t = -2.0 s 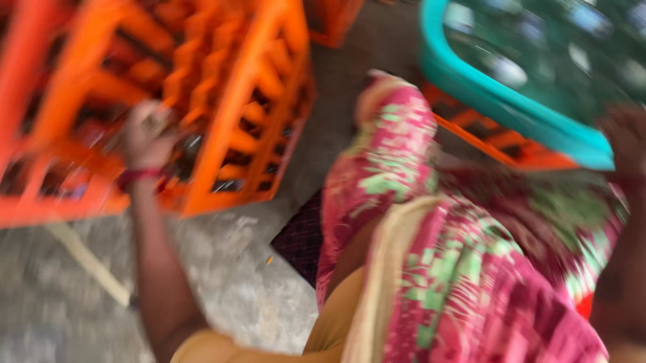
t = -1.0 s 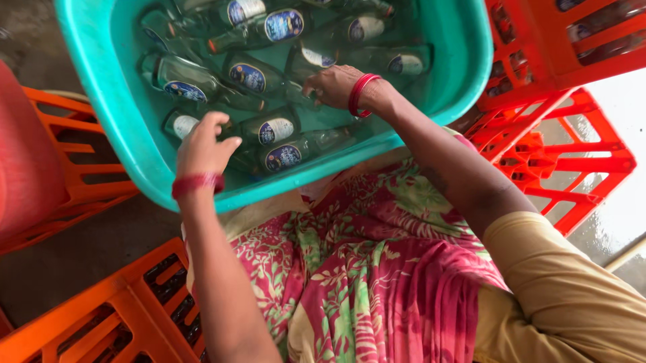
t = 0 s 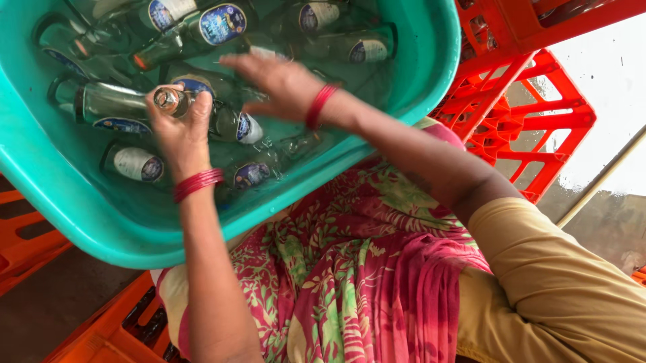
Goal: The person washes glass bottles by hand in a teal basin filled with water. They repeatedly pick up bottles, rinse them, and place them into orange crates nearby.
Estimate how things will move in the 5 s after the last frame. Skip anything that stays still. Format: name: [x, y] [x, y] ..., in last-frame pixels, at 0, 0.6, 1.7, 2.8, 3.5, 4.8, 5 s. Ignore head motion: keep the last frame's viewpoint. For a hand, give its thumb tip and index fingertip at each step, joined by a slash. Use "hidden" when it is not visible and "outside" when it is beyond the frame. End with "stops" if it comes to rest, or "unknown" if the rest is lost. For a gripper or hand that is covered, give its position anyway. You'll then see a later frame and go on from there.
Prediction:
clear glass bottle with blue and white label: [210, 116] [204, 122] [209, 60] [209, 29] stops
left hand: [199, 90]/[176, 87] [177, 84]/[173, 90] [181, 65]/[141, 45] [167, 66]/[135, 24] [172, 49]/[143, 24] stops
right hand: [247, 114]/[225, 66] [228, 144]/[201, 97] [269, 91]/[237, 13] [279, 18]/outside [275, 37]/outside [277, 37]/outside [279, 36]/outside

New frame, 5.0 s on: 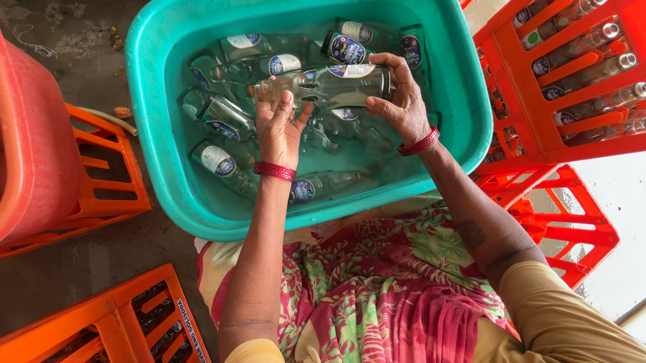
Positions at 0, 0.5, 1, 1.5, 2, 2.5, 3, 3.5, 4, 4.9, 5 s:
clear glass bottle with blue and white label: [323, 86] [325, 86] [321, 86] [322, 86] [317, 90] [273, 126] [284, 128] [295, 130] [295, 117] [319, 88] [320, 88]
left hand: [287, 96]/[273, 76] [288, 95]/[274, 76] [284, 96]/[273, 79] [284, 96]/[276, 83] [273, 95]/[275, 84] [226, 102]/[234, 101] [249, 99]/[245, 96] [260, 92]/[257, 95] [275, 90]/[276, 92] [252, 89]/[265, 74] [253, 89]/[265, 73]
right hand: [365, 103]/[375, 58] [366, 102]/[376, 57] [363, 103]/[372, 59] [365, 100]/[373, 58] [377, 90]/[368, 61] [354, 54]/[342, 60] [353, 81]/[345, 76] [344, 73]/[338, 69] [301, 142]/[301, 101] [369, 111]/[382, 58] [368, 114]/[383, 60]

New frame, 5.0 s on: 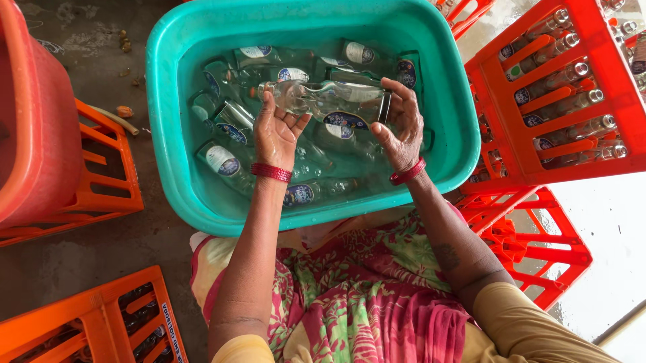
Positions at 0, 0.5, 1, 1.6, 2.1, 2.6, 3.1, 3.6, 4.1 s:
clear glass bottle with blue and white label: [327, 101] [332, 102] [331, 104] [328, 106] [290, 131] [305, 130] [310, 122] [338, 152] [336, 164]
left hand: [264, 97]/[276, 84] [261, 96]/[274, 78] [241, 98]/[267, 80] [262, 100]/[275, 86] [250, 97]/[245, 93] [278, 91]/[270, 88] [278, 86]/[277, 95] [316, 131]/[315, 125] [292, 153]/[301, 139]
right hand: [372, 126]/[387, 80] [376, 128]/[391, 80] [378, 129]/[391, 81] [363, 134]/[382, 83] [345, 165]/[349, 164] [349, 134]/[347, 127] [332, 141]/[333, 101] [363, 174]/[356, 140] [366, 181]/[354, 149]

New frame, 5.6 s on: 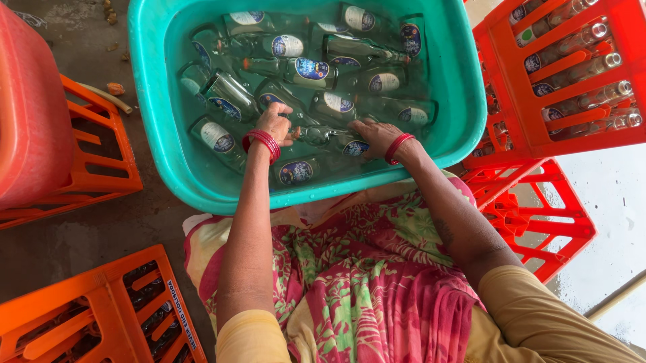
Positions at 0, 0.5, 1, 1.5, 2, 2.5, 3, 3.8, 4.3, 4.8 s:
clear glass bottle with blue and white label: [334, 140] [334, 140] [333, 140] [328, 143] [331, 74] [327, 73] [283, 100] [266, 102] [278, 105] [270, 106]
left hand: [285, 126]/[289, 110] [285, 125]/[291, 110] [285, 126]/[291, 111] [285, 131]/[291, 119] [289, 71]/[282, 51] [276, 73]/[262, 45] [271, 77]/[246, 59] [248, 86]/[236, 63] [263, 84]/[246, 71] [249, 78]/[228, 70]
right hand: [366, 159]/[351, 125] [366, 160]/[352, 125] [366, 159]/[351, 126] [358, 157]/[340, 126] [359, 105]/[366, 55] [372, 93]/[379, 42] [341, 108]/[332, 112] [332, 127]/[325, 117] [286, 123]/[275, 81] [315, 105]/[315, 111]

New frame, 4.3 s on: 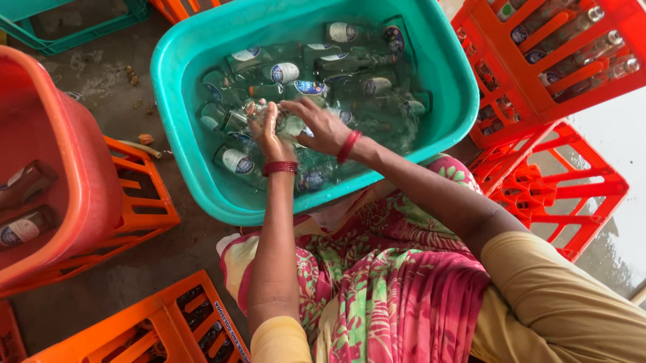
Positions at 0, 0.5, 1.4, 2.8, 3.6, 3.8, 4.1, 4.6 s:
clear glass bottle with blue and white label: [286, 122] [279, 125] [299, 106] [322, 89] [325, 89] [329, 90] [344, 87] [349, 85]
left hand: [270, 107]/[253, 99] [257, 104]/[238, 102] [267, 101]/[260, 91] [280, 92]/[282, 85] [282, 97]/[289, 90] [278, 95]/[292, 87] [287, 100]/[297, 89] [294, 98]/[308, 102]
right hand: [295, 136]/[279, 102] [318, 116]/[320, 122] [335, 130]/[329, 88] [354, 108]/[362, 64] [354, 108]/[362, 64] [354, 108]/[364, 65] [370, 92]/[378, 58] [379, 93]/[385, 41]

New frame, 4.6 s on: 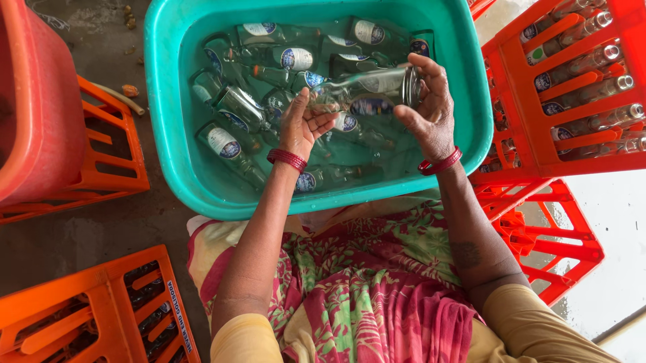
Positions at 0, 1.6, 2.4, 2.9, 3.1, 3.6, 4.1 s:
clear glass bottle with blue and white label: [363, 92] [339, 91] [150, 298] outside outside hidden hidden
left hand: [302, 91]/[315, 98] [289, 78]/[292, 85] unknown
right hand: [396, 112]/[415, 56] [398, 90]/[384, 99] [371, 76]/[359, 74] unknown

